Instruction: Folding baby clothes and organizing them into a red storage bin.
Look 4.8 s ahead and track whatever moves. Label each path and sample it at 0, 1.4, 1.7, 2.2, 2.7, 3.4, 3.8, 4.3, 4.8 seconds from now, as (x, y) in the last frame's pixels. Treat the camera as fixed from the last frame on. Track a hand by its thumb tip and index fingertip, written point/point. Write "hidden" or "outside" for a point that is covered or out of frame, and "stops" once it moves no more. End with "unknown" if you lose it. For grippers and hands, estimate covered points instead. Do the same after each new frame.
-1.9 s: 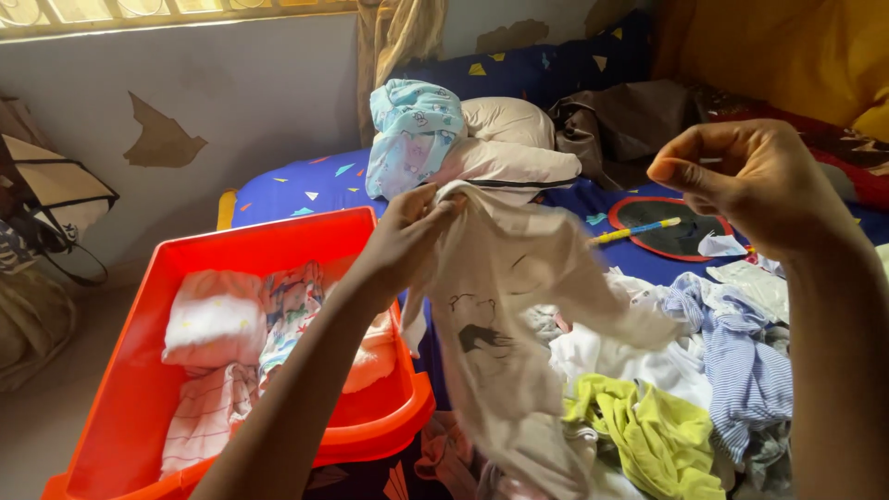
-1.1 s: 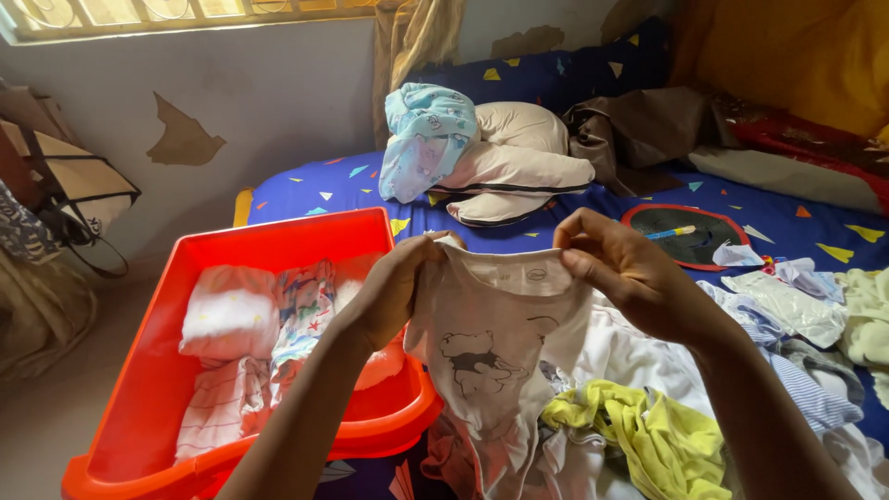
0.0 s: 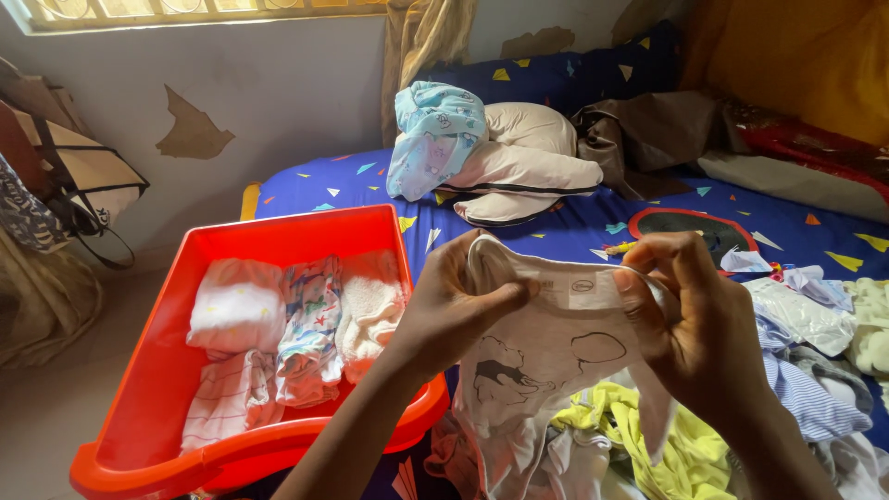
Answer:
white Winnie the Pooh baby onesie: (542, 361) (683, 306) (592, 387) (566, 390) (571, 395) (552, 403) (552, 384) (552, 401) (568, 395)
left hand: (529, 287)/(513, 274) (543, 176)/(530, 169) (513, 259)/(504, 272) (498, 292)/(498, 307) (528, 301)/(522, 307) (543, 339)/(526, 346) (539, 347)/(527, 342) (531, 346)/(538, 334) (541, 389)/(537, 351)
right hand: (621, 279)/(640, 261) outside (709, 258)/(685, 272) (637, 292)/(626, 296) (614, 305)/(627, 309) (565, 355)/(578, 345) (541, 372)/(554, 355) (547, 372)/(581, 319) (565, 353)/(561, 328)

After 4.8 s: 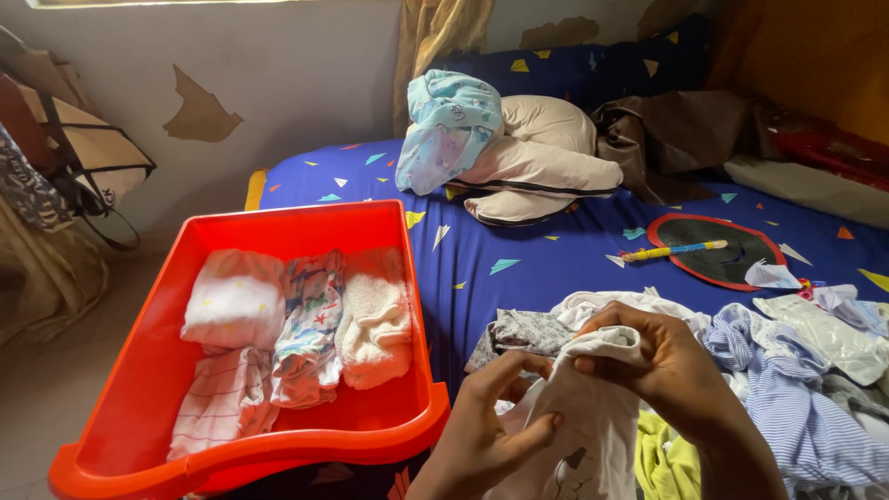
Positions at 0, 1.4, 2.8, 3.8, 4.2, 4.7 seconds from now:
white Winnie the Pooh baby onesie: (583, 424) (649, 365) (603, 368) (549, 431) (544, 393) (440, 321)
left hand: (555, 418)/(553, 375) (590, 336)/(566, 328) (568, 495)/(571, 437) (532, 405)/(497, 346) (553, 466)/(549, 384) (376, 397)/(383, 353)
right hand: (581, 375)/(578, 348) (700, 273)/(699, 264) (598, 225)/(632, 215) (532, 429)/(504, 388) (546, 384)/(527, 351) (506, 297)/(500, 265)

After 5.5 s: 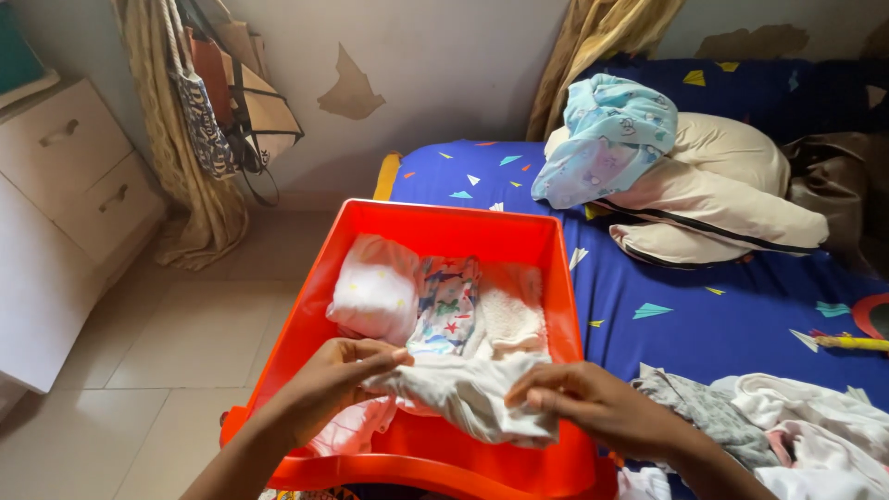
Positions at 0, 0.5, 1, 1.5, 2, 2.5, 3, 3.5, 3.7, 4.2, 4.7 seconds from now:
white Winnie the Pooh baby onesie: (469, 393) (473, 437) (472, 446) (486, 443) (453, 396) (358, 349) (366, 373) (335, 386) (330, 389) (346, 374) (358, 378)
left hand: (397, 357)/(410, 360) (435, 443)/(445, 431) (431, 457)/(424, 456) (488, 487)/(471, 467) (442, 425)/(437, 344) (352, 371)/(358, 336) (358, 395)/(346, 345) (383, 443)/(358, 417) (378, 455)/(357, 421) (384, 434)/(371, 392) (380, 443)/(352, 357)
right hand: (533, 399)/(511, 406) (492, 464)/(506, 460) (521, 455)/(526, 457) (523, 469)/(530, 468) (487, 432)/(458, 422) (394, 281)/(364, 278) (375, 337)/(356, 326) (361, 380)/(354, 356) (355, 381)/(346, 350) (370, 388)/(352, 352) outside

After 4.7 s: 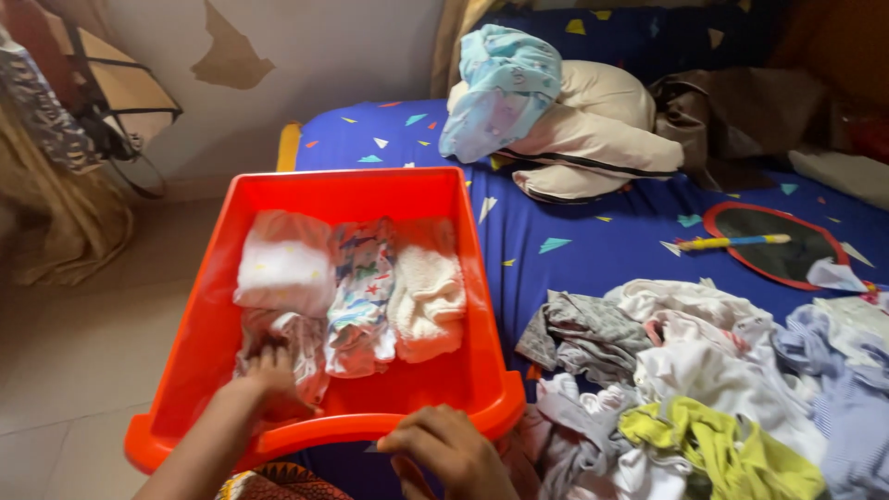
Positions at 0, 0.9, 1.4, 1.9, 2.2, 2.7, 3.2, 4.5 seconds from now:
white Winnie the Pooh baby onesie: (288, 358) (300, 377) stops
plain grey baby garment: (581, 437) (581, 437) (583, 437) (661, 426) (701, 446) (793, 484) (711, 421) (733, 445)
left hand: (320, 414)/(278, 340) (542, 410)/(529, 384) (544, 418)/(543, 401) (557, 421)/(553, 413) (630, 488)/(595, 413) outside (578, 465)/(570, 376) (653, 431)/(635, 424)
right hand: (401, 463)/(391, 445) (532, 477)/(529, 470) (627, 431)/(623, 424) (765, 389)/(740, 357) (808, 389)/(791, 364) outside outside (821, 398)/(773, 371)

